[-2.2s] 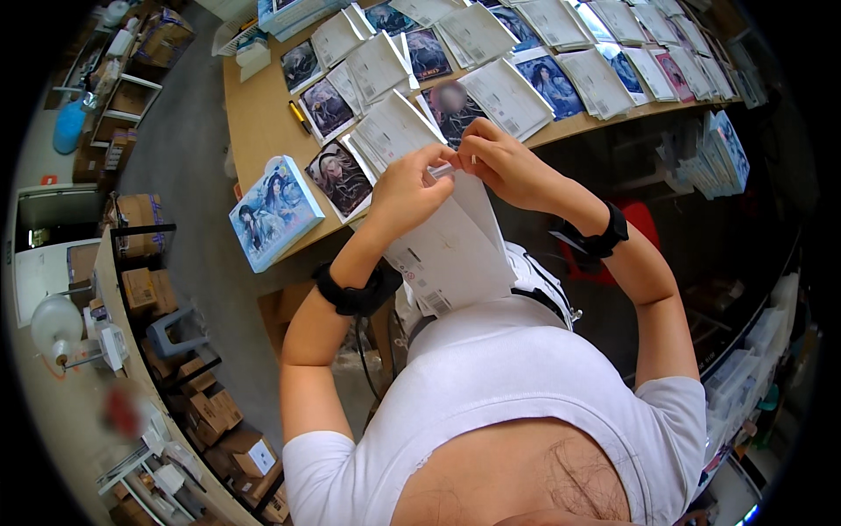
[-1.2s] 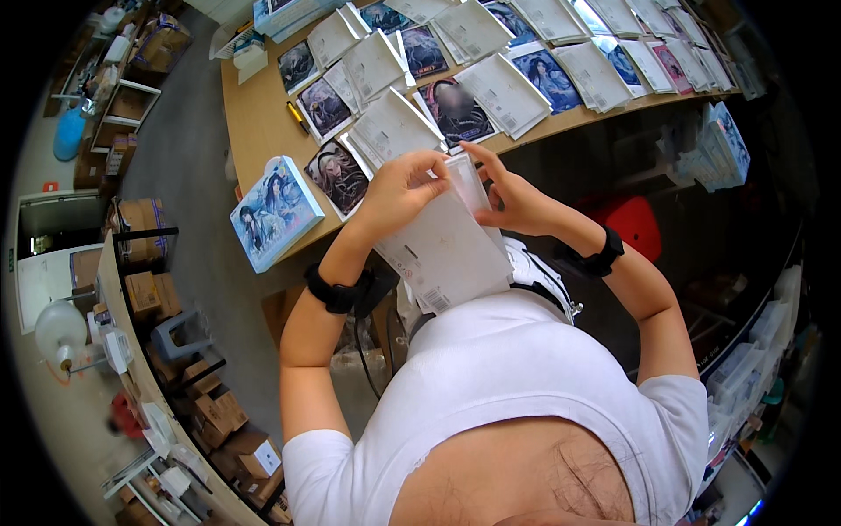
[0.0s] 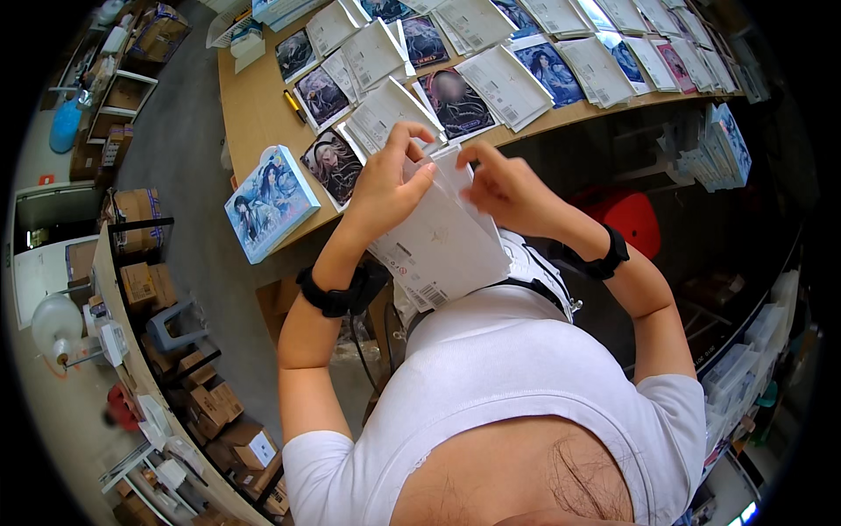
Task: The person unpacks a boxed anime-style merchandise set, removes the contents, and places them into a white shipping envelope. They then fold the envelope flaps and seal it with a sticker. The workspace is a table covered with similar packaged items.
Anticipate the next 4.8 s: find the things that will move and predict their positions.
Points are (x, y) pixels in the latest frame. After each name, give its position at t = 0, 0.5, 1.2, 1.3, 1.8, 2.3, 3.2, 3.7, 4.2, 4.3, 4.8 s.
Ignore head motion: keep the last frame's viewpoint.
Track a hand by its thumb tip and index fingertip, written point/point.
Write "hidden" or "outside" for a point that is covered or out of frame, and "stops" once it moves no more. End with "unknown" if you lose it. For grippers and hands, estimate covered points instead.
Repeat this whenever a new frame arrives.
left hand: (436, 165)/(424, 164) (441, 175)/(424, 164) (445, 173)/(444, 150) (447, 172)/(444, 153) (453, 177)/(445, 170) (440, 174)/(432, 169) (418, 170)/(409, 165) stops
right hand: (467, 196)/(464, 170) (466, 169)/(459, 155) (459, 154)/(458, 150) (460, 154)/(460, 153) (461, 164)/(455, 139) (493, 255)/(477, 180) (493, 227)/(475, 225) (524, 242)/(508, 243) (521, 272)/(508, 269) (520, 273)/(508, 269) (523, 243)/(521, 242)

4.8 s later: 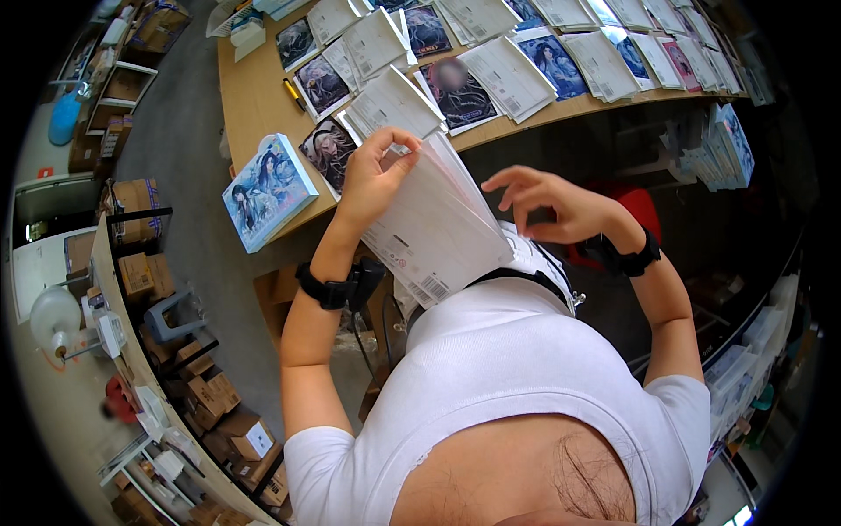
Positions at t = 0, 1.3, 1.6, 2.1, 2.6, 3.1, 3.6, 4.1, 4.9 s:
left hand: (416, 155)/(412, 152) (429, 152)/(420, 149) (428, 151)/(431, 137) (441, 156)/(434, 152) (445, 158)/(439, 154) (428, 155)/(420, 153) (430, 146)/(420, 143) (425, 153)/(421, 144) (431, 153)/(420, 153)
right hand: (524, 235)/(522, 234) (450, 144)/(449, 141) (450, 139)/(449, 139) (451, 141)/(451, 138) (454, 143)/(450, 137) (488, 250)/(469, 199) (482, 191)/(487, 181) (462, 191)/(471, 182) (453, 161)/(446, 147)

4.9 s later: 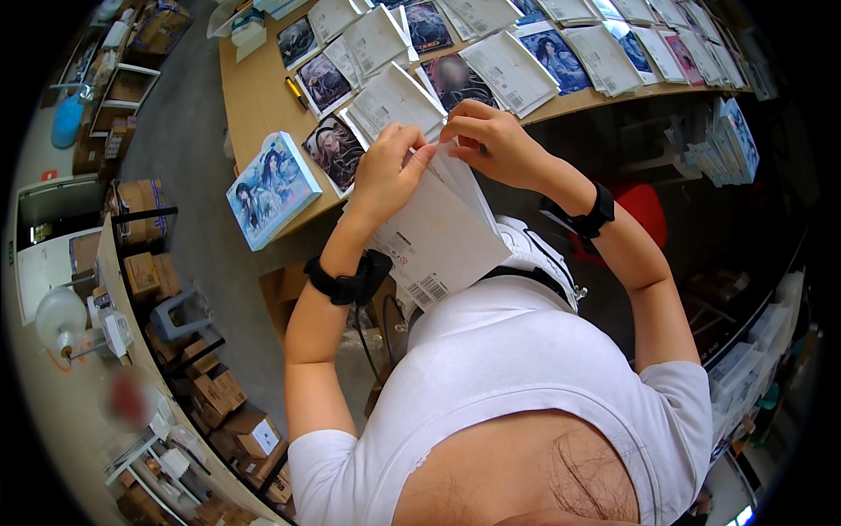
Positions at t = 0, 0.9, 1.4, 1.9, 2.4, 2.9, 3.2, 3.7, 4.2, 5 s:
left hand: (432, 148)/(421, 149) (435, 157)/(440, 147) (434, 167)/(429, 159) (423, 161)/(416, 154) (427, 162)/(421, 152) (429, 158)/(416, 152) (425, 157)/(419, 147) (431, 159)/(430, 147) (431, 167)/(428, 158) (427, 157)/(420, 149)
right hand: (454, 156)/(447, 143) (460, 151)/(454, 147) (455, 182)/(445, 143) (500, 253)/(475, 206) (465, 173)/(454, 156) (454, 162)/(440, 150) (446, 154)/(437, 147) (450, 146)/(448, 143) (457, 180)/(447, 139) (474, 182)/(455, 155)

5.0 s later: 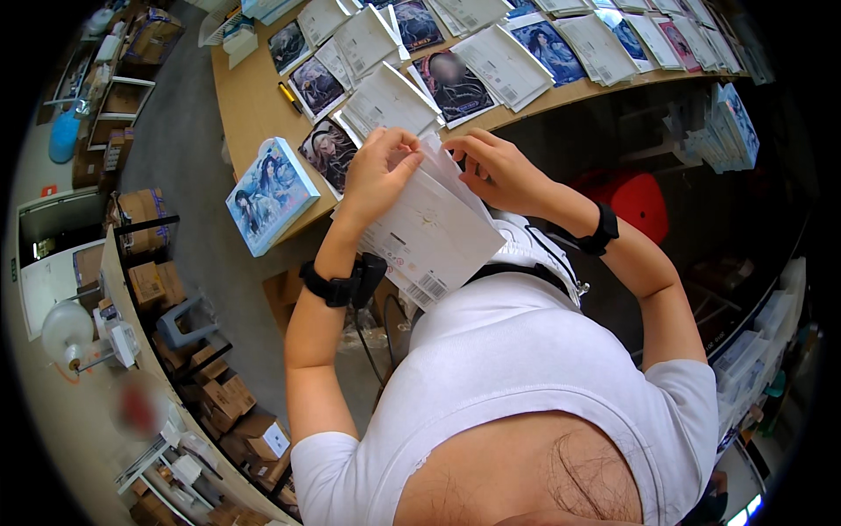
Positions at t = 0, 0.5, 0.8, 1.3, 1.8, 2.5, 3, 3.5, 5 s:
left hand: (420, 156)/(413, 149) (436, 165)/(417, 152) (421, 160)/(405, 153) (414, 154)/(409, 141) (421, 157)/(418, 147) (419, 163)/(414, 158) (412, 156)/(409, 152) (417, 150)/(403, 149) (415, 157)/(413, 143)
right hand: (469, 180)/(448, 153) (441, 179)/(442, 168) (442, 160)/(433, 148) (435, 154)/(424, 148) (433, 148)/(426, 145) (452, 188)/(440, 151) (497, 208)/(467, 185) (444, 177)/(438, 157) (430, 148)/(424, 144)

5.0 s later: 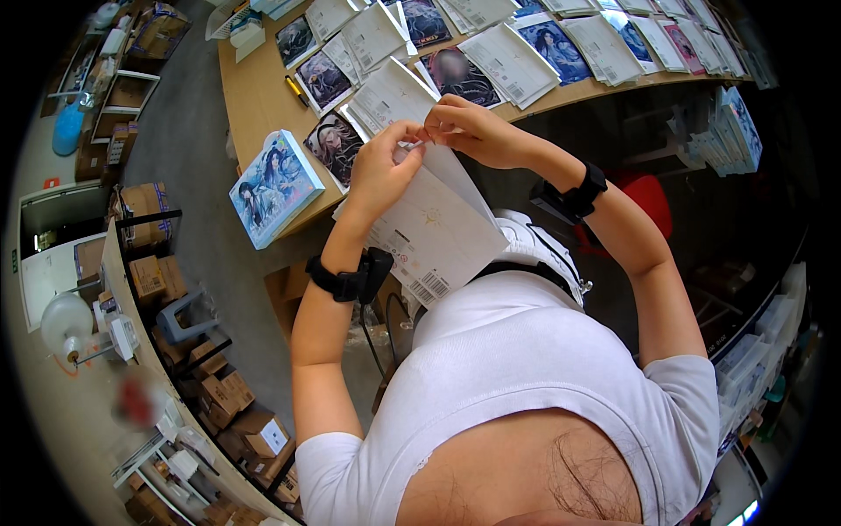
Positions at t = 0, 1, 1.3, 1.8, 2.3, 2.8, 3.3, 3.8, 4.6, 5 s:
left hand: (423, 149)/(421, 136) (419, 149)/(415, 146) (419, 148)/(415, 145) (415, 152)/(410, 151) (412, 148)/(409, 140) (420, 150)/(426, 124) (423, 146)/(418, 134) (420, 140)/(416, 135) (435, 148)/(431, 139) (437, 152)/(431, 146)
right hand: (438, 140)/(432, 136) (497, 230)/(476, 209) (498, 235)/(474, 207) (485, 219)/(469, 209) (511, 210)/(465, 178) (455, 160)/(454, 144) (446, 148)/(435, 133) (440, 146)/(432, 141) (445, 135)/(442, 133) (449, 149)/(444, 129)

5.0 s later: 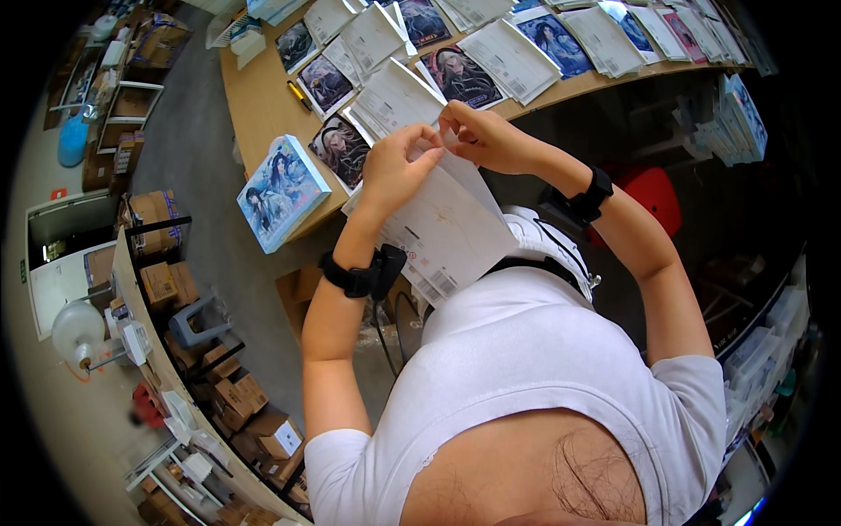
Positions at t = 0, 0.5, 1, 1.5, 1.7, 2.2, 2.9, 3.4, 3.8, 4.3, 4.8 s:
left hand: (439, 152)/(433, 146) (419, 154)/(413, 150) (429, 153)/(420, 142) (426, 154)/(419, 134) (433, 145)/(423, 136) (428, 138)/(420, 130) (421, 139)/(422, 129) (423, 144)/(424, 135) (419, 145)/(420, 134) (442, 136)/(443, 126) (450, 141)/(441, 139)
right hand: (451, 147)/(445, 128) (508, 235)/(481, 211) (468, 157)/(455, 145) (445, 159)/(447, 151) (443, 151)/(441, 141) (443, 138)/(439, 134) (448, 132)/(447, 129) (446, 136)/(446, 130) (442, 141)/(441, 137) (461, 131)/(456, 130) (454, 134)/(455, 126)

